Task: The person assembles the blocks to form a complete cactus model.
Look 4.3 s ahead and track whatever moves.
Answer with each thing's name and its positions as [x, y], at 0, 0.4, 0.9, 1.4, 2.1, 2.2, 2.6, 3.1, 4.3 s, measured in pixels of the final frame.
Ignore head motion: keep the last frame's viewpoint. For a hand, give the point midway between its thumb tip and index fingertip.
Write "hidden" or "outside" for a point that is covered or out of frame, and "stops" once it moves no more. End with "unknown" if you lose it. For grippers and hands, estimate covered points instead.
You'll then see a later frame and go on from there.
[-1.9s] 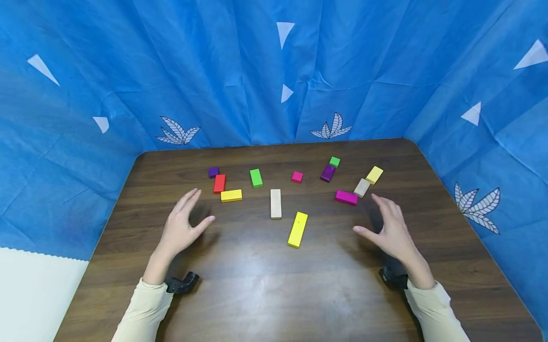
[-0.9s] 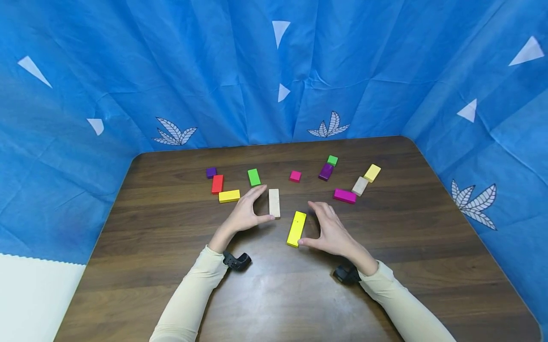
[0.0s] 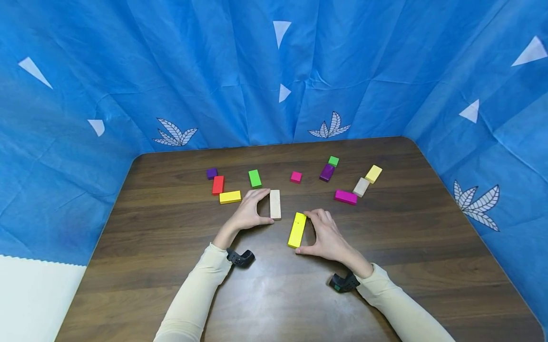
long natural wood block: [275, 204] [275, 205] [275, 207] [263, 222] [278, 268] [280, 272] [285, 281] stops
long bright yellow block: [297, 230] [297, 230] [297, 231] [295, 232] [289, 226] [288, 227] [283, 232] [282, 234] [283, 238]
left hand: [271, 206] [272, 207] [272, 209] [260, 225] [275, 272] [277, 276] [282, 286] stops
right hand: [299, 233] [299, 233] [298, 233] [297, 235] [291, 229] [289, 229] [284, 234] stops

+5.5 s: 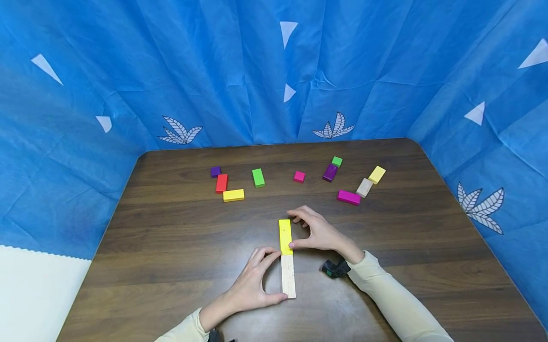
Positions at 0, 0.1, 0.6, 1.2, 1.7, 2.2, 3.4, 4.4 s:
small pink square block: [300, 177] [300, 177] [300, 177] [299, 176] [299, 177] [298, 177] [285, 208] [284, 214]
left hand: [285, 276] [283, 268] [284, 257] stops
right hand: [288, 231] [289, 226] [306, 181] [303, 175] [303, 176] [302, 178] [289, 210] [287, 215]

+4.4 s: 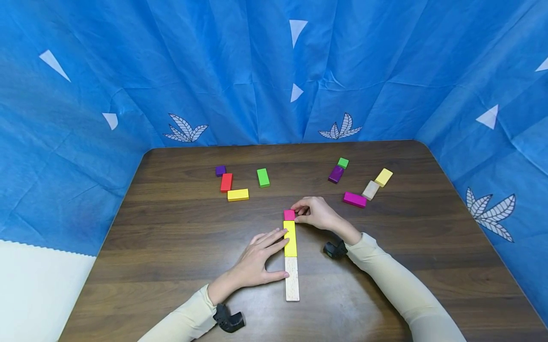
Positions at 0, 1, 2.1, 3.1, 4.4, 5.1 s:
magenta rectangular block: [355, 199] [355, 199] [354, 199] [353, 200] [337, 204] [316, 217]
right hand: [292, 217] [300, 213] [364, 197] [361, 204] [345, 208] [323, 220]

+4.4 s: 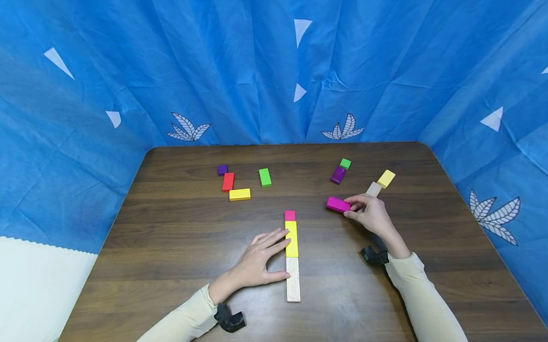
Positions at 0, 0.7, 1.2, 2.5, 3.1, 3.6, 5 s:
magenta rectangular block: [339, 205] [318, 218] [311, 227] [309, 231] stops
right hand: [347, 209] [325, 221] [318, 229] [315, 234] [343, 209] [379, 190] [379, 194]

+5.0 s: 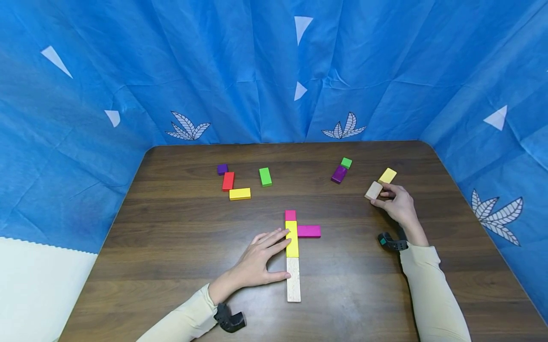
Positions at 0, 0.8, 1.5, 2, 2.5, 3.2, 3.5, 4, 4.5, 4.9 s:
short natural wood block: [373, 191] [358, 193] [323, 208] [318, 213] stops
right hand: [380, 193] [365, 194] [327, 210] [322, 216] [320, 217] [321, 216] [342, 197] [394, 173] [393, 176] [394, 178]

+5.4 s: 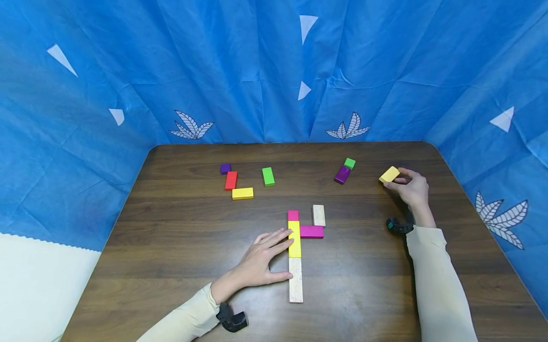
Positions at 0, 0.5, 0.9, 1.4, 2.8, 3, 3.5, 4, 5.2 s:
short pale yellow block: [390, 175] [372, 174] [349, 178] [330, 187] [319, 194] stops
right hand: [396, 176] [377, 175] [354, 179] [334, 187] [323, 195] stops

